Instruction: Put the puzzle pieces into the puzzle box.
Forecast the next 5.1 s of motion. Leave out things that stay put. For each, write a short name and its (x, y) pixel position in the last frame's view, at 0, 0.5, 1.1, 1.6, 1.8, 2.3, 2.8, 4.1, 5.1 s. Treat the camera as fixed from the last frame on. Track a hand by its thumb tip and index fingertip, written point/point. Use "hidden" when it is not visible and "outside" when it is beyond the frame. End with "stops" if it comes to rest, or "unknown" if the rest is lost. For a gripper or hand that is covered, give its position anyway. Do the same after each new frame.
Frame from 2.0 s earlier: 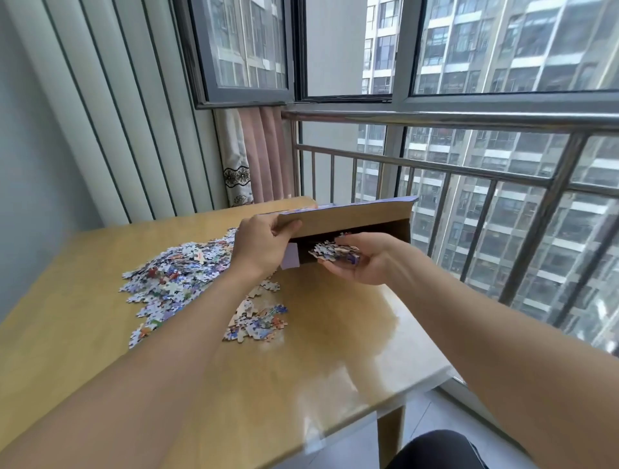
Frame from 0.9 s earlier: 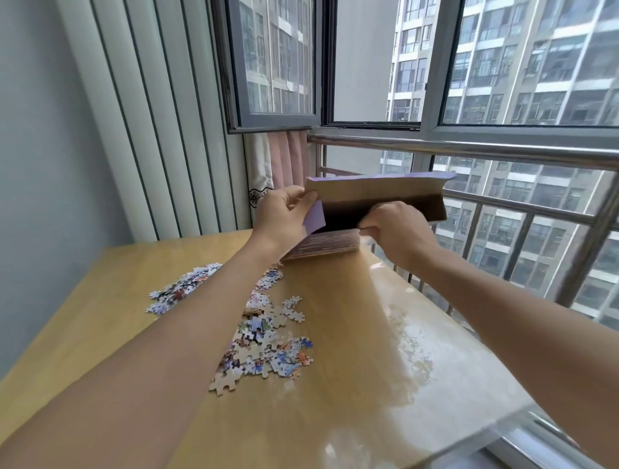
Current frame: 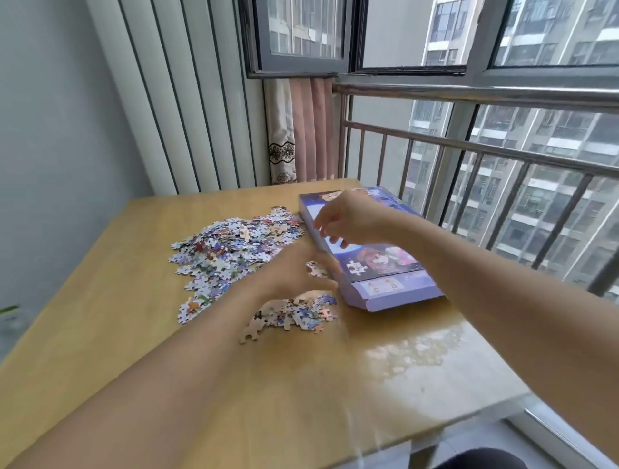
purple puzzle box: (372, 247) (372, 247) (372, 247) (372, 247) (372, 247) (372, 247) (372, 247) (390, 224) (378, 224)
handful of puzzle pieces: hidden hidden (223, 268) (236, 270) (239, 270) (291, 255) (371, 265) (382, 256) (374, 252)
left hand: (336, 283)/(339, 277) (229, 265)/(207, 255) (194, 263)/(203, 253) (222, 269)/(221, 263) (227, 271)/(228, 261) (237, 259)/(242, 247) (367, 298)/(350, 280) (358, 214)/(351, 227) (350, 219)/(345, 232)
right hand: (327, 227)/(321, 235) (255, 258)/(285, 274) (222, 294)/(247, 249) (245, 282)/(252, 252) (241, 289)/(243, 258) (277, 260)/(282, 243) (366, 263)/(361, 260) (417, 271)/(402, 249) (369, 276)/(372, 261)

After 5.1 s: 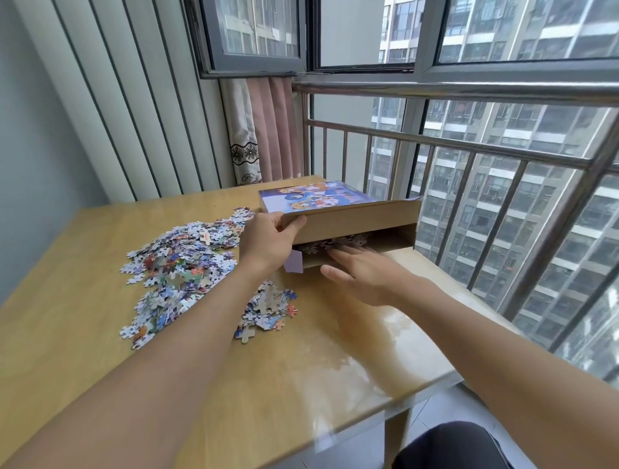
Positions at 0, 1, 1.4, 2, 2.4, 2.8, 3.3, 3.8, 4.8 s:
purple puzzle box: (334, 218) (323, 228) (323, 228) (323, 228) (323, 228) (323, 228) (323, 228) (323, 228) (333, 222)
handful of puzzle pieces: hidden hidden (169, 294) (185, 295) (195, 297) (190, 324) (201, 307) (218, 293) (351, 290)
left hand: (303, 214)/(299, 227) (160, 292)/(156, 298) (187, 301)/(174, 278) (191, 295)/(185, 282) (205, 305)/(198, 289) (200, 376)/(206, 294) (204, 311)/(199, 292) (182, 276)/(181, 267) (292, 235)/(293, 235)
right hand: (324, 268)/(329, 254) (180, 320)/(229, 284) (174, 318)/(197, 278) (193, 305)/(207, 285) (193, 306)/(216, 287) (216, 370)/(223, 280) (208, 328)/(229, 294) (225, 292)/(245, 275) (343, 286)/(346, 289)

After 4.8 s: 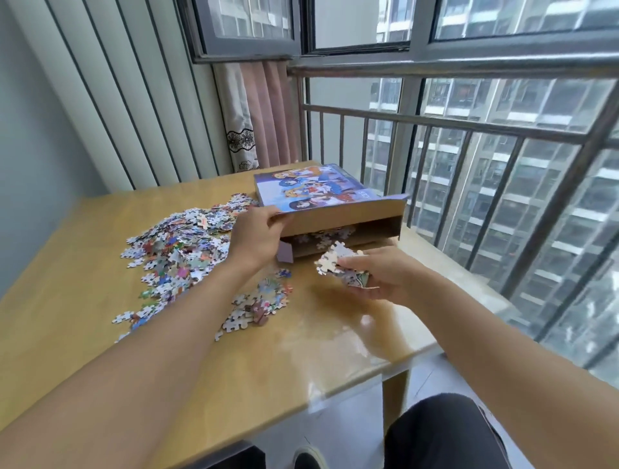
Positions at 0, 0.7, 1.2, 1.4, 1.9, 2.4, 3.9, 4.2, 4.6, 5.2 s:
handful of puzzle pieces: (341, 264) (323, 236) (323, 244) (323, 244) (323, 244) (323, 244) hidden hidden hidden hidden
single white puzzle piece: hidden hidden (332, 274) (332, 274) (332, 274) (332, 274) (330, 277) (331, 281) (330, 250) hidden
right hand: (335, 263)/(340, 267) (336, 236)/(342, 227) (357, 250)/(352, 244) (334, 275)/(333, 258) (331, 265)/(335, 246) (340, 276)/(346, 274) (331, 284)/(327, 274) (331, 284)/(328, 279) (340, 252)/(338, 258) (321, 268)/(327, 251)

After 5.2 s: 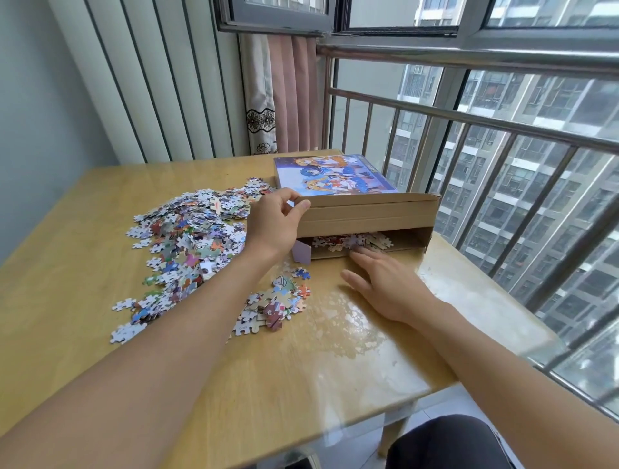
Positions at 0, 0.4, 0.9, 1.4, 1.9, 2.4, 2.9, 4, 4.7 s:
purple puzzle box: (350, 196) (352, 196) (351, 202) (350, 204) (350, 204) (350, 204) (350, 204) (350, 204) (364, 188)
handful of puzzle pieces: hidden hidden hidden hidden (173, 277) (193, 269) (222, 267) (324, 304) (350, 216)
left hand: (306, 198)/(305, 205) (307, 197)/(306, 204) (303, 220)/(300, 223) (169, 277)/(141, 276) (190, 306)/(175, 262) (201, 293)/(179, 245) (215, 279)/(209, 253) (291, 277)/(296, 235) (319, 172)/(314, 186)
right hand: (345, 271)/(351, 252) (342, 257)/(352, 238) (317, 273)/(326, 285) (183, 265)/(228, 251) (162, 303)/(198, 264) (186, 286)/(215, 252) (213, 257)/(221, 259) (307, 307)/(304, 298) (363, 204)/(353, 199)

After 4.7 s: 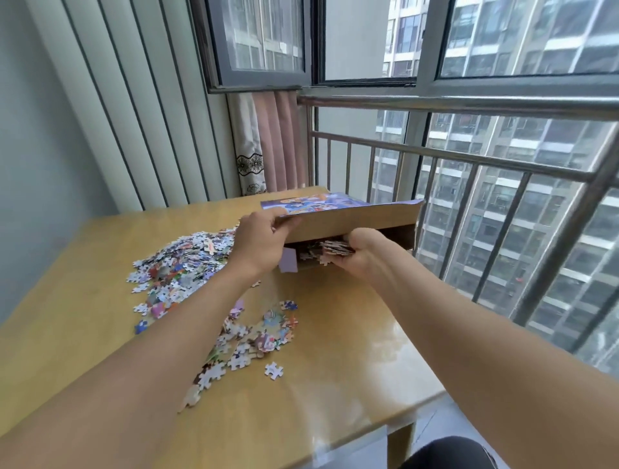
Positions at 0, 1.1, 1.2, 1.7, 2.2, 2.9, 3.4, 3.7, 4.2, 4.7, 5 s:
purple puzzle box: (343, 222) (345, 221) (346, 222) (349, 217) (351, 218) (340, 238) stops
left hand: (297, 215)/(294, 227) (294, 210)/(292, 220) (295, 211)/(294, 217) (294, 202)/(296, 203) (297, 205)/(302, 205) (199, 253)/(196, 252) (170, 249)/(156, 243) (175, 253)/(154, 248) (164, 280)/(153, 257) (156, 285)/(148, 262) (164, 290)/(149, 266)
right hand: (340, 239)/(332, 235) (366, 256)/(347, 229) (359, 254)/(344, 230) (312, 258)/(316, 236) (322, 251)/(313, 249) (244, 267)/(251, 277) (220, 240)/(233, 253) (202, 233)/(240, 225) (158, 283)/(179, 257) (164, 299)/(186, 274) (180, 290)/(202, 267)

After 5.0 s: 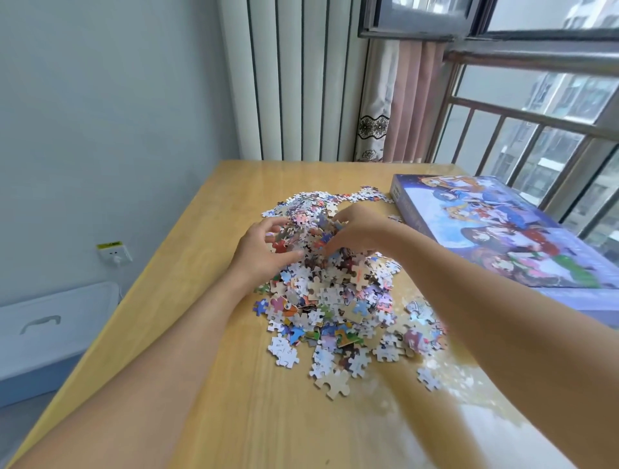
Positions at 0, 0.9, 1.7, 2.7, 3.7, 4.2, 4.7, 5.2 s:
purple puzzle box: (493, 237) (493, 237) (493, 237) (527, 221) (538, 222) (544, 220) (522, 234) (525, 244)
handful of puzzle pieces: (309, 235) (386, 240) (519, 343) (535, 249) (557, 249) hidden hidden hidden
left hand: (303, 249)/(289, 220) (350, 235)/(352, 230) (474, 311)/(492, 269) (518, 202)/(510, 203) (508, 199)/(503, 199) (500, 192)/(496, 191) (483, 232)/(455, 257) (371, 256)/(361, 243)
right hand: (319, 253)/(337, 233) (371, 254)/(381, 235) (507, 347)/(493, 332) (555, 248)/(555, 236) (533, 300)/(531, 257) (516, 274)/(530, 269) (539, 286)/(524, 289) (401, 272)/(405, 281)

